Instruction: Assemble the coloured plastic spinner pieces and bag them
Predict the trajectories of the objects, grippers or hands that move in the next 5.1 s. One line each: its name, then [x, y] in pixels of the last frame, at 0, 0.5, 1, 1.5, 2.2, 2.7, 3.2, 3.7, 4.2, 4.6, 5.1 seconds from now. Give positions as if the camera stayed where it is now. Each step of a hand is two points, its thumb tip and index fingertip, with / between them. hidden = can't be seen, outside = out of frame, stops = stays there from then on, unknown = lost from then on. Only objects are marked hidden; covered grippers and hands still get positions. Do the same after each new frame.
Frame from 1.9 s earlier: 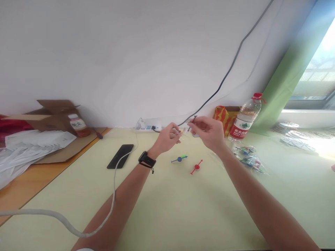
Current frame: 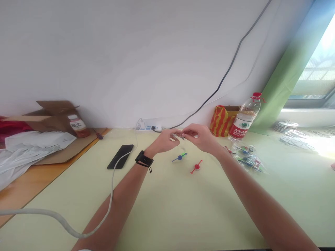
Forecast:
clear plastic bag of coloured pieces: [181, 151] [180, 150] [179, 149] [167, 156] [170, 160] [184, 152] [182, 157] [182, 148] [186, 143] [180, 138] [191, 155]
red spinner piece: [197, 167] [197, 167] [197, 167] [201, 169] [188, 141] [187, 138] [180, 157] [180, 147] [182, 143] [178, 138] [191, 160]
black spinner piece: [183, 136] [184, 141] [185, 148] [173, 152] [174, 153] [191, 151] [188, 155] [187, 148] [190, 145] [187, 139] [192, 153]
left hand: [178, 142]/[186, 137] [178, 142]/[186, 134] [181, 140]/[179, 141] [178, 143]/[179, 140] [170, 145]/[171, 147] [185, 145]/[186, 148] [183, 143]/[180, 145] [180, 141]/[178, 143] [178, 127]/[178, 123] [184, 141]/[175, 127] [196, 162]/[193, 152]
right hand: [183, 134]/[182, 136] [185, 134]/[183, 132] [198, 161]/[195, 159] [198, 170]/[194, 170] [193, 137]/[191, 136] [191, 132]/[190, 133] [191, 143]/[190, 145] [192, 144]/[190, 146] [190, 138]/[188, 139] [187, 135]/[186, 136] [192, 140]/[192, 142]

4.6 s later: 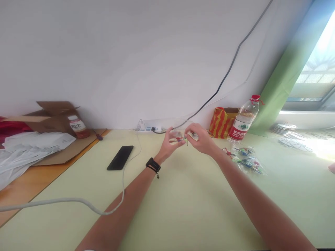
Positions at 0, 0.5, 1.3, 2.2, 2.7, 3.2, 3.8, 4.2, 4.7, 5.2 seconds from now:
clear plastic bag of coloured pieces: [181, 139] [191, 156] [189, 165] [187, 177] [189, 182] [187, 187] [185, 180] [186, 181] [190, 184] [186, 178]
red spinner piece: [178, 139] [191, 161] [187, 167] [180, 177] [183, 182] [181, 185] [178, 179] [181, 180] [184, 185] [180, 178]
black spinner piece: [187, 140] [193, 154] [189, 158] [187, 168] [192, 174] [191, 179] [188, 173] [191, 173] [193, 174] [190, 170]
left hand: [184, 142]/[176, 128] [196, 163]/[193, 153] [193, 176]/[190, 158] [188, 164]/[188, 167] [187, 169]/[189, 170] [185, 171]/[188, 173] [181, 166]/[184, 167] [186, 169]/[188, 168] [192, 171]/[190, 170] [188, 162]/[188, 165]
right hand: [188, 136]/[186, 137] [192, 141]/[192, 143] [194, 162]/[193, 160] [191, 163]/[193, 167] [193, 168]/[196, 166] [197, 170]/[196, 168] [195, 168]/[192, 163] [189, 166]/[190, 165] stops

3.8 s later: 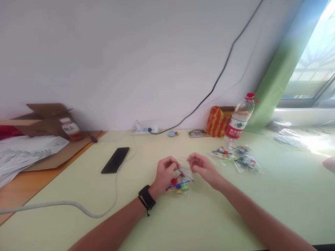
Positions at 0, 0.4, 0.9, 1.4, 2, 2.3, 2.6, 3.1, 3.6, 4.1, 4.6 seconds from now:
clear plastic bag of coloured pieces: [181, 181] [182, 183] [186, 185] [182, 180] [184, 175] [184, 175] [184, 175] [185, 175] [184, 174] [187, 174] [182, 174]
red spinner piece: [174, 181] [177, 182] [180, 187] [176, 180] [179, 178] [179, 176] [178, 178] [181, 178] [179, 175] [181, 176] [177, 174]
black spinner piece: [184, 174] [187, 174] [189, 176] [186, 171] [185, 168] stops
left hand: [177, 167]/[180, 169] [182, 170]/[184, 169] [188, 172]/[186, 171] [184, 163]/[184, 166] [176, 157]/[177, 156] [174, 156]/[177, 158] [179, 159]/[178, 155] [180, 160]/[179, 158] [177, 159]/[178, 158] [181, 160]/[181, 159] [180, 162]/[180, 161]
right hand: [191, 169]/[188, 163] [185, 168]/[185, 166] [186, 166]/[186, 166] [186, 166]/[185, 164] [194, 159]/[190, 157] stops

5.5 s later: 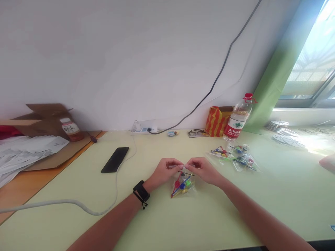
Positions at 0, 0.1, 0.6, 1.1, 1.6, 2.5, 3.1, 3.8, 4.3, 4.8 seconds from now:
left hand: [184, 167]/[185, 167] [184, 168]/[185, 168] [186, 169]/[186, 170] [185, 167]/[184, 171] [185, 168]/[184, 172] [183, 164]/[175, 173] [184, 168]/[182, 174] [182, 162]/[179, 171] stops

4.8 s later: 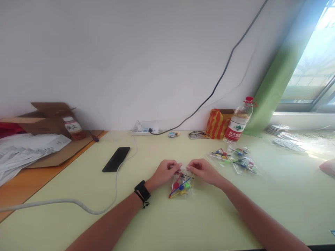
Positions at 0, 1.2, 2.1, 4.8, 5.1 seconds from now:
clear plastic bag of coloured pieces: [182, 183] [181, 185] [182, 184] [197, 147] [197, 147]
red spinner piece: [175, 185] [175, 187] [176, 185] [194, 144] [194, 144]
left hand: [183, 165]/[180, 173] [183, 166]/[180, 175] [185, 168]/[184, 171] [204, 195]/[210, 184] [203, 196]/[210, 183]
right hand: [187, 167]/[190, 174] [186, 169]/[190, 175] [186, 168]/[187, 173] [178, 199]/[168, 176] [179, 201]/[168, 176]

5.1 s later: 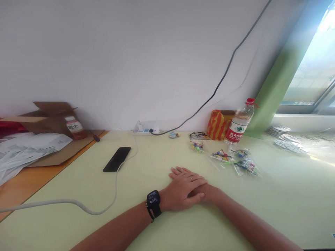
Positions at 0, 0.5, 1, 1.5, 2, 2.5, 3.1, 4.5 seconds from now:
left hand: [204, 197]/[211, 184] [200, 197]/[211, 185] [201, 204]/[202, 195] [198, 199]/[204, 194] [198, 200]/[204, 193] [197, 199]/[204, 193] [197, 197]/[203, 194] [198, 197]/[203, 196]

